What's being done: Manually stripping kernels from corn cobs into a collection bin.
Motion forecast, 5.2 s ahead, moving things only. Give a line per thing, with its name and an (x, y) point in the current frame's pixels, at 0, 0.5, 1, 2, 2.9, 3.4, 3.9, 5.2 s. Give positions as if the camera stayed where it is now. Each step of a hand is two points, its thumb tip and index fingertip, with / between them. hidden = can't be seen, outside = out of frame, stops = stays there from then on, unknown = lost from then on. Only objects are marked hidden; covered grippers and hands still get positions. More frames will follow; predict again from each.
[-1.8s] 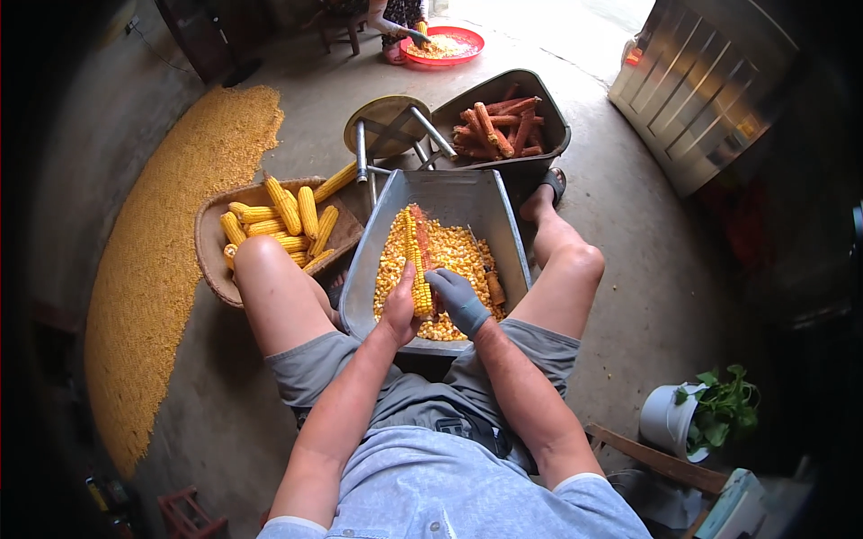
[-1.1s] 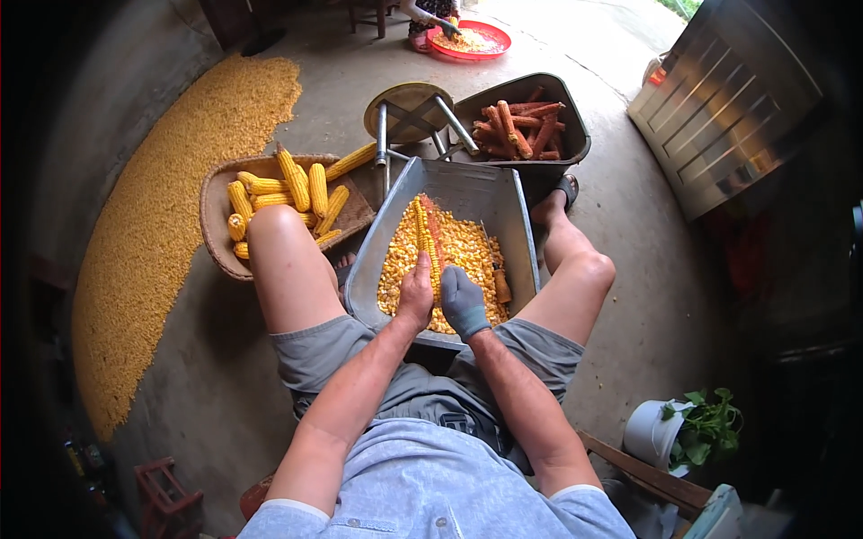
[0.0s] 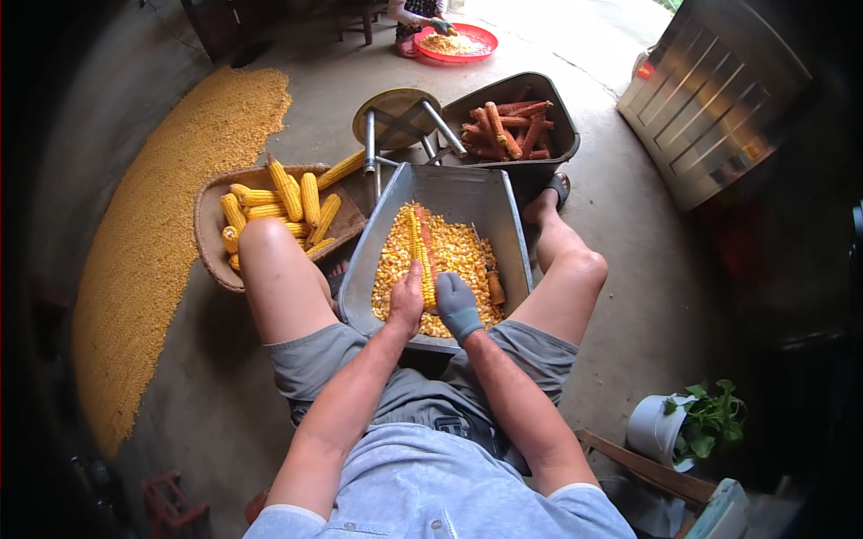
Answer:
partly shelled corn cob with red core: (422, 256) (419, 251) (424, 251) (412, 253) (412, 255) (435, 255) (442, 255) (453, 264)
left hand: (413, 264)/(430, 273) (406, 261)/(428, 268) (411, 260)/(432, 269) (400, 258)/(422, 265) (402, 261)/(417, 268) (424, 267)/(437, 272) (429, 269)/(440, 270) (441, 280)/(446, 278)
right hand: (437, 277)/(436, 284) (423, 285)/(435, 268) (443, 278)/(443, 280) (428, 286)/(434, 275) (428, 295)/(430, 284) (459, 262)/(452, 269) (445, 274)/(447, 277) (469, 251)/(461, 266)

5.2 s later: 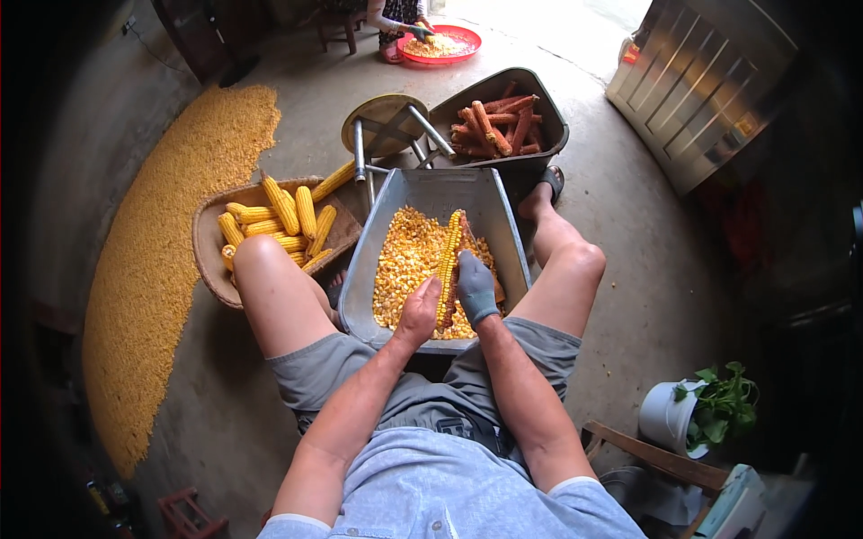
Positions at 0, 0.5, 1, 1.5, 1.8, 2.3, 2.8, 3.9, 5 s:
partly shelled corn cob with red core: (449, 265) (456, 269) (462, 275) (462, 274) (447, 270) (445, 267) (447, 267) (438, 261) (424, 257)
left hand: (438, 282)/(443, 279) (443, 289)/(441, 279) (450, 296)/(447, 287) (450, 296)/(444, 284) (438, 286)/(438, 279) (439, 286)/(431, 274) (440, 286)/(434, 273) (429, 279)/(424, 269) (419, 273)/(420, 268)
right hand: (464, 251)/(458, 267) (479, 242)/(473, 257) (483, 241)/(478, 256) (477, 248)/(470, 252) (470, 244)/(463, 259) (442, 259)/(446, 274) (447, 266)/(449, 267) (451, 254)/(447, 272) (434, 270)/(434, 284)

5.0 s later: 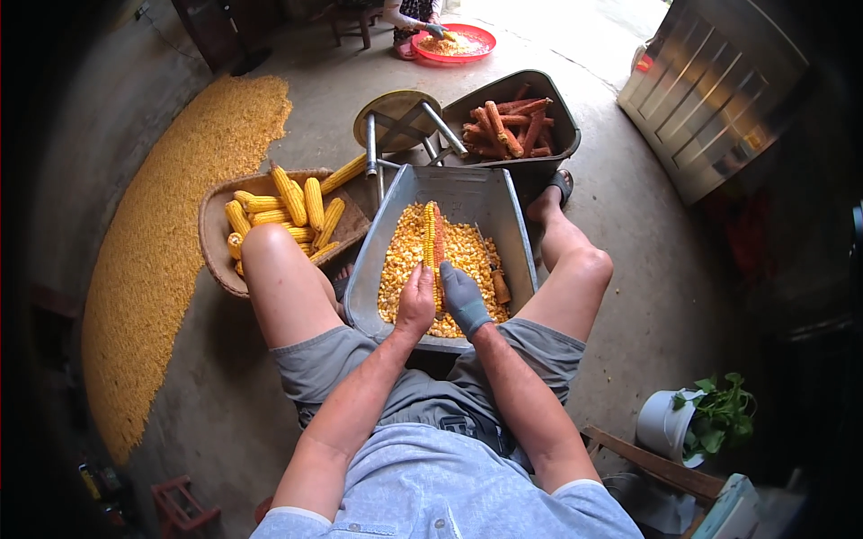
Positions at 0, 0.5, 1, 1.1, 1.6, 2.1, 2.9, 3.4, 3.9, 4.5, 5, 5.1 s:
partly shelled corn cob with red core: (433, 255) (430, 255) (423, 251) (423, 250) (424, 255) (445, 261) (410, 260) (401, 264) (401, 266) (458, 259) (443, 280) (442, 284)
left hand: (427, 270)/(427, 265) (421, 268)/(424, 264) (416, 264)/(425, 264) (415, 264)/(425, 264) (413, 264)/(426, 267) (431, 271)/(441, 270) (405, 266)/(412, 270) (393, 265)/(407, 270) (395, 265)/(406, 270) (459, 302)/(451, 282) (439, 316)/(428, 303) (441, 323)/(433, 310)
right hand: (442, 267)/(441, 281) (447, 269)/(446, 275) (440, 281)/(441, 282) (446, 274)/(446, 279) (449, 273)/(448, 276) (458, 266)/(459, 264) (424, 303)/(430, 298) (419, 311)/(426, 303) (416, 308)/(424, 305) (450, 262)/(461, 267) (457, 241)/(469, 260) (453, 245)/(465, 262)

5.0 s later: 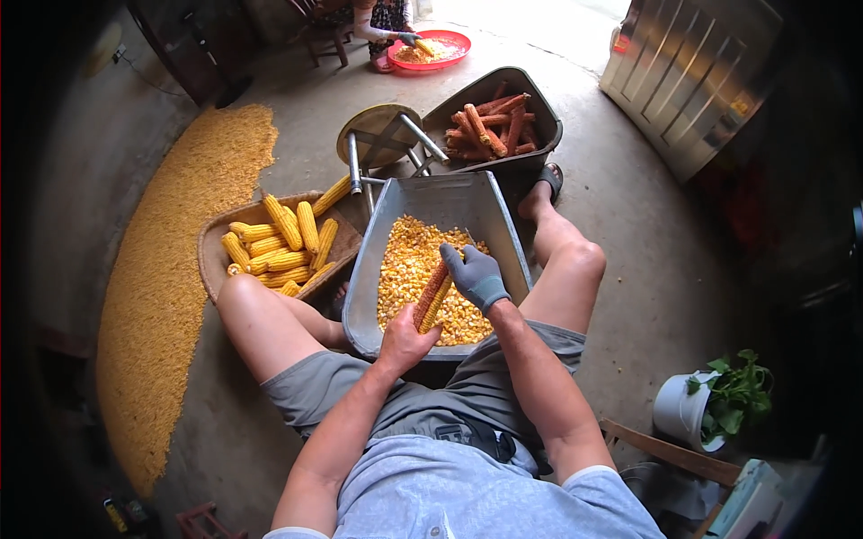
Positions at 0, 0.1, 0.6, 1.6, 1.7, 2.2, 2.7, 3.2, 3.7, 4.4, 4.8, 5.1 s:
partly shelled corn cob with red core: (436, 290) (435, 293) (423, 291) (431, 292) (434, 293) (421, 286) (432, 288) (423, 281) (441, 283) (423, 268) (434, 272) (423, 266)
left hand: (436, 325)/(423, 313) (438, 332)/(430, 320) (438, 325)/(435, 323) (438, 326)/(429, 320) (440, 328)/(430, 319) (436, 322)/(431, 319) (442, 327)/(440, 324) (440, 318)/(431, 308) (441, 327)/(426, 317) (436, 317)/(429, 309) stops
right hand: (444, 250)/(460, 267) (441, 254)/(456, 269) (445, 255)/(445, 266) (434, 262)/(443, 275) (428, 272)/(446, 282) (431, 268)/(438, 280) (429, 276)/(441, 286) (421, 279)/(437, 291) (434, 273)/(448, 287) (431, 268)/(440, 280) (428, 281)/(442, 290) (432, 276)/(437, 281)

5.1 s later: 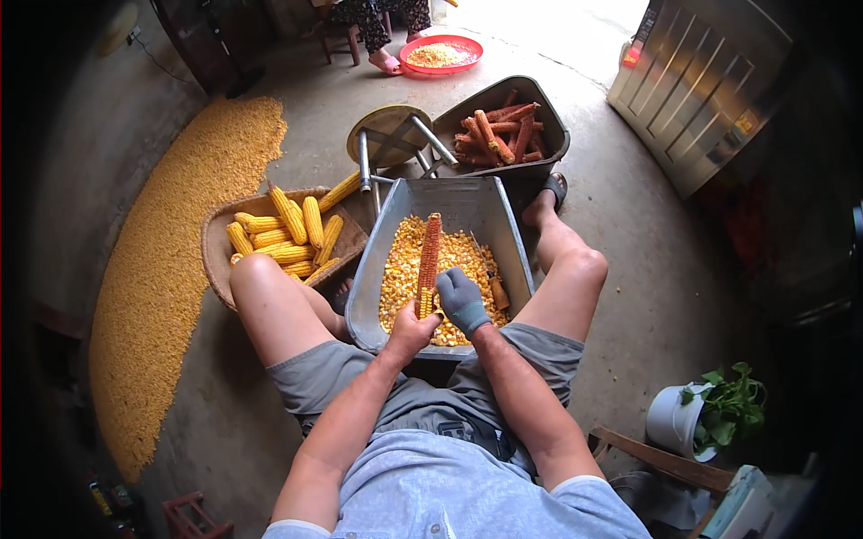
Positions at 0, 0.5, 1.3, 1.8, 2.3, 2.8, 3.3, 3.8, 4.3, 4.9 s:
partly shelled corn cob with red core: (429, 265) (437, 266) (433, 265) (418, 263) (431, 266) (460, 280) (476, 274) (479, 278) (447, 274) (512, 105)
left hand: (438, 317)/(436, 311) (446, 320)/(435, 305) (443, 319)/(431, 302) (438, 312)/(425, 290) (438, 321)/(435, 300) (453, 330)/(455, 310) (455, 310)/(440, 309) (434, 305)/(431, 306) (442, 313)/(447, 318) (456, 333)/(450, 332)
right hand: (437, 276)/(441, 281) (424, 294)/(438, 300) (418, 298)/(434, 308) (422, 291)/(434, 299) (425, 305)/(435, 311) (448, 268)/(447, 271) (470, 256)/(466, 266) (468, 259)/(468, 267) (435, 293)/(438, 300) (518, 162)/(527, 168)

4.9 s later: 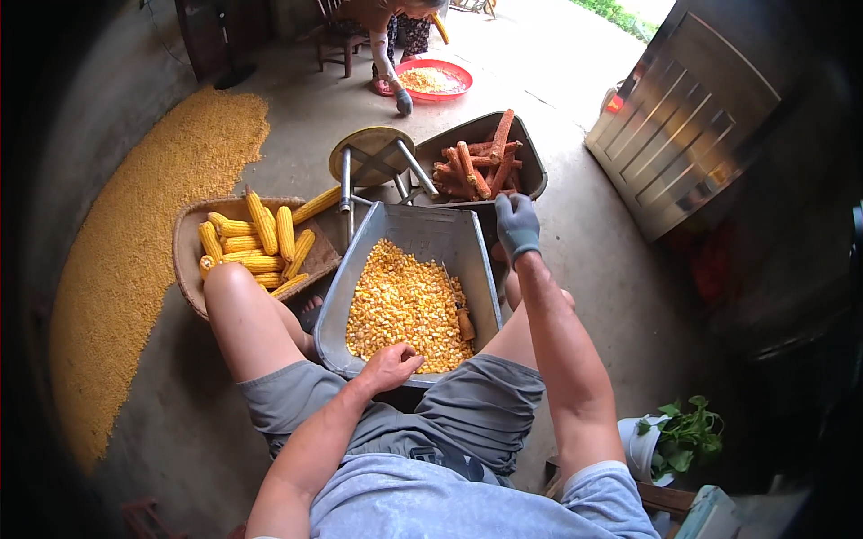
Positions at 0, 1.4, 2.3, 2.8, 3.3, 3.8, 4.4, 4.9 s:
full yellow ear of corn: (289, 286) (289, 286) (289, 298) (272, 264) (293, 194) (421, 299) (400, 311) (399, 307)
left hand: (427, 360)/(420, 358) (270, 274)/(266, 277) (292, 307)/(282, 297) (274, 271)/(269, 260) (275, 177)/(296, 173) (416, 302)/(430, 313) (393, 301)/(412, 312) (391, 299)/(412, 310)
right hand: (505, 200)/(512, 206) (410, 380)/(417, 377) (391, 371)/(399, 371) (390, 374)/(398, 374) (389, 333)/(391, 322) (410, 325)/(414, 331) (461, 328)/(473, 325) (457, 333)/(471, 326)

